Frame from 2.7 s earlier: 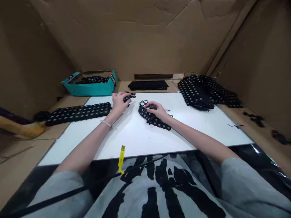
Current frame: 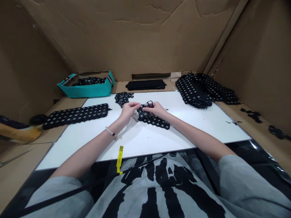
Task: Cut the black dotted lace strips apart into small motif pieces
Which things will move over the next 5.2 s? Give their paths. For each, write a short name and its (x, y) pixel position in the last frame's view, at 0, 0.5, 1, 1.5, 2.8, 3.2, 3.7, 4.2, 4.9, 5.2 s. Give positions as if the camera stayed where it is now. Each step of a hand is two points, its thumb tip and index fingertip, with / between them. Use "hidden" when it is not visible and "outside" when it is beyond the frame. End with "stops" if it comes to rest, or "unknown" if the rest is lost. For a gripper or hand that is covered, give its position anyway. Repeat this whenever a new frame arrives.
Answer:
left hand: (142, 105)/(140, 106) (132, 101)/(133, 99) (141, 105)/(142, 109) (136, 103)/(135, 102) (127, 98)/(127, 96) (144, 110)/(143, 109) (144, 111)/(143, 110) (127, 99)/(126, 100) (130, 103)/(131, 100) (147, 113)/(145, 111)
right hand: (142, 109)/(147, 111) (143, 108)/(147, 109) (144, 110)/(146, 110) (145, 108)/(146, 108) (145, 107)/(146, 108) (144, 109)/(144, 108) (143, 109)/(145, 111) (145, 107)/(147, 110) (146, 107)/(147, 110) (147, 103)/(148, 106)

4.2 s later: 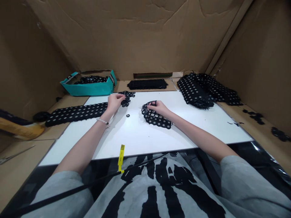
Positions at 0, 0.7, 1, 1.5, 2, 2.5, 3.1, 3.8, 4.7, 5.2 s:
black perforated lace strip: (155, 118) (154, 118) (156, 117) (156, 117) (156, 117) (155, 116) (154, 116) (154, 115) (152, 113) (150, 112)
left hand: (128, 97)/(127, 99) (132, 102)/(132, 99) (148, 112)/(146, 111) (149, 114)/(146, 113) (143, 111)/(146, 110) (140, 105)/(139, 106) (147, 112)/(145, 110) (144, 108)/(145, 110) (145, 109)/(146, 110) (145, 107)/(145, 107)
right hand: (147, 107)/(148, 109) (147, 107)/(148, 109) (148, 102)/(149, 105) (148, 112)/(147, 103) (148, 111)/(148, 102) (147, 110)/(149, 103) (147, 108)/(148, 102) (148, 112)/(149, 100) (151, 110)/(153, 97) (147, 110)/(150, 109)

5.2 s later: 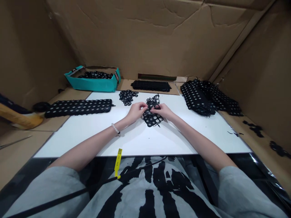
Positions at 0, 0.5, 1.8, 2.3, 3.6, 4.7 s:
black perforated lace strip: (152, 113) (153, 113) (152, 108) (150, 109) (150, 107) (151, 104)
left hand: (147, 107)/(148, 108) (142, 104)/(142, 103) (150, 112)/(150, 111) (139, 99)/(139, 101) (126, 99)/(125, 96) (146, 107)/(145, 107)
right hand: (150, 111)/(152, 111) (150, 111)/(152, 107) (149, 110)/(151, 105) (148, 112)/(152, 112) (150, 112)/(151, 108) (148, 112)/(151, 107)

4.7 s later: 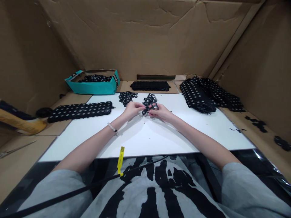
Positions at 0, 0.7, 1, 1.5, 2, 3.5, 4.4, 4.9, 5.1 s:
left hand: (145, 107)/(145, 108) (150, 113)/(148, 112) (135, 99)/(135, 100) (151, 113)/(147, 111) (132, 101)/(131, 102) (136, 102)/(136, 101) (148, 110)/(147, 108) (138, 104)/(138, 100) (142, 109)/(144, 108)

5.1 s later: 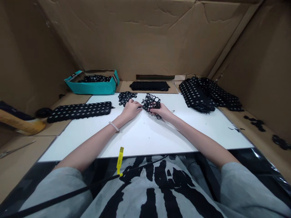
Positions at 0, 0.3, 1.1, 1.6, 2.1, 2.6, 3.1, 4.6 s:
left hand: (142, 109)/(143, 108) (136, 104)/(138, 105) (144, 108)/(143, 107) (131, 100)/(131, 99) (143, 108)/(143, 108) (136, 104)/(136, 103) (146, 109)/(145, 109) (133, 100)/(134, 102)
right hand: (150, 111)/(151, 109) (150, 111)/(150, 108) (149, 110)/(149, 108) (150, 111)/(154, 108) (148, 112)/(152, 108) (152, 111)/(155, 108) (148, 110)/(153, 106) (154, 108)/(157, 103)

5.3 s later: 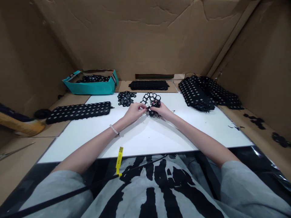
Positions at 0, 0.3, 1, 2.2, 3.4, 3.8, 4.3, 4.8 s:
left hand: (147, 109)/(147, 110) (149, 109)/(147, 110) (149, 110)/(147, 113) (149, 117)/(148, 119) (136, 103)/(135, 103) (148, 111)/(145, 110) (144, 105)/(142, 108) (139, 104)/(136, 105)

